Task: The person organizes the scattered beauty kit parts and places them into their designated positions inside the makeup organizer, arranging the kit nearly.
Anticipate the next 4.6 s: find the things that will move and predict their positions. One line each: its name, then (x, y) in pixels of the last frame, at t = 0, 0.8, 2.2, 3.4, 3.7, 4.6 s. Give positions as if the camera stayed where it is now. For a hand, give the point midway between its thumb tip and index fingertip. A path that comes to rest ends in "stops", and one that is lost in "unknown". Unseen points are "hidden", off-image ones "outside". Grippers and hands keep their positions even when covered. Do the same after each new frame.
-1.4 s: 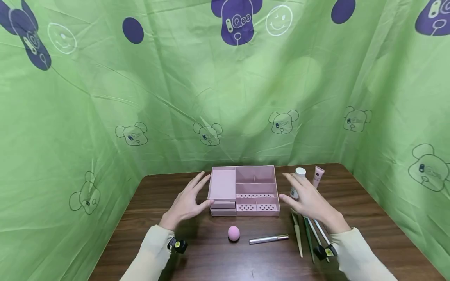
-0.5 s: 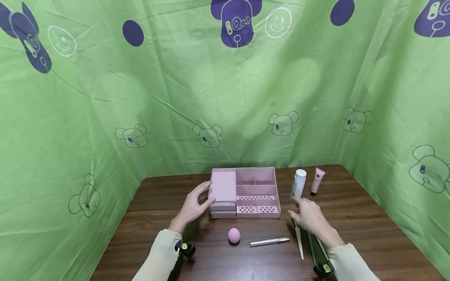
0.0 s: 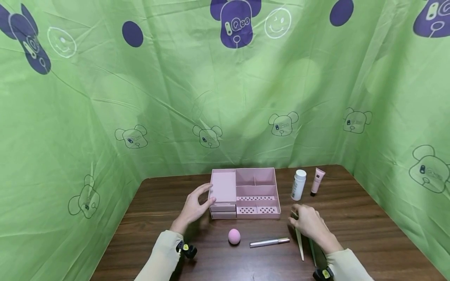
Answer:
cream-handled makeup brush: (298, 236) (298, 236) (292, 235) (288, 220) (283, 214) (263, 195)
right hand: (291, 216) (291, 222) (290, 226) (284, 206) (278, 199) (258, 182)

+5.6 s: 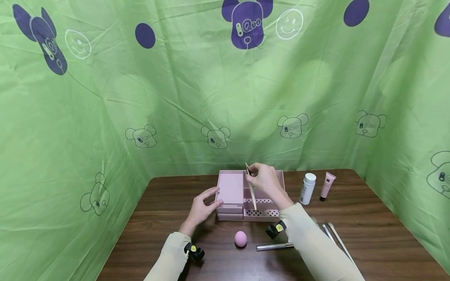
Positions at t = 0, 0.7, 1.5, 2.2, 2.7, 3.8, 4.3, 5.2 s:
cream-handled makeup brush: (252, 188) (241, 183) (231, 180) (227, 182) (223, 184) (226, 187) stops
right hand: (246, 174) (238, 168) (229, 166) (225, 168) (222, 169) (225, 168) (229, 170) (241, 173)

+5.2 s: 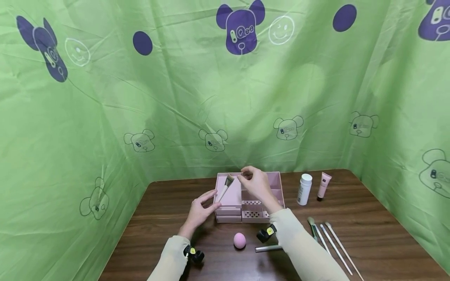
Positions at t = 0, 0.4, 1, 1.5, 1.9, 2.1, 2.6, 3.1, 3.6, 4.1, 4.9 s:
right hand: (239, 174) (246, 176) (255, 178) (262, 179) (269, 184) (273, 187) (279, 191) (286, 198) (290, 201) (294, 204) (303, 210)

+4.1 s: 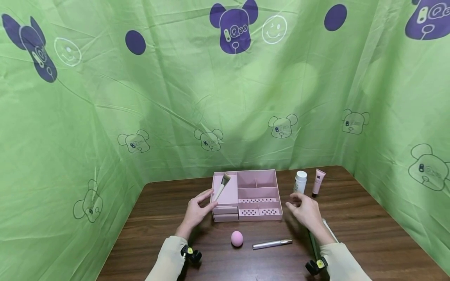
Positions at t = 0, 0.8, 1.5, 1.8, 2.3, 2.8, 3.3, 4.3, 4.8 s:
right hand: (289, 201) (299, 206) (306, 211) (307, 214) (307, 218) (307, 219) (306, 220) (305, 225) (305, 227)

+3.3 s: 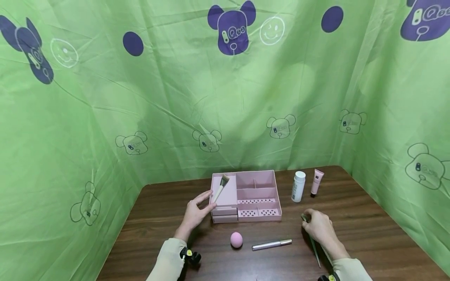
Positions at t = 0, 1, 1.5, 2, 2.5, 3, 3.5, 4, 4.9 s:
green-handled makeup brush: (311, 240) (309, 240) (308, 240) (310, 239) (309, 236) (303, 224) (292, 218) (283, 209) (267, 198)
right hand: (306, 220) (304, 225) (304, 227) (302, 223) (298, 218) (292, 210) (280, 200) (270, 191) (257, 180)

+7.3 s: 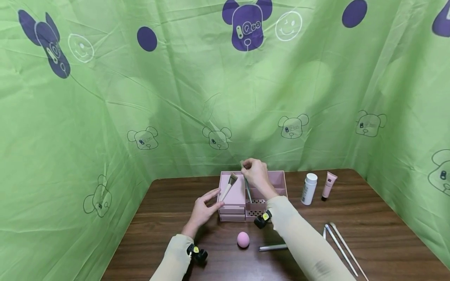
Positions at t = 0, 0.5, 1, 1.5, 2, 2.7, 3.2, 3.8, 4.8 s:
green-handled makeup brush: (247, 183) (243, 182) (240, 181) (238, 182) (233, 185) (237, 187) stops
right hand: (242, 167) (239, 166) (237, 166) (235, 167) (231, 169) (234, 169) (236, 168) (239, 169) (249, 174)

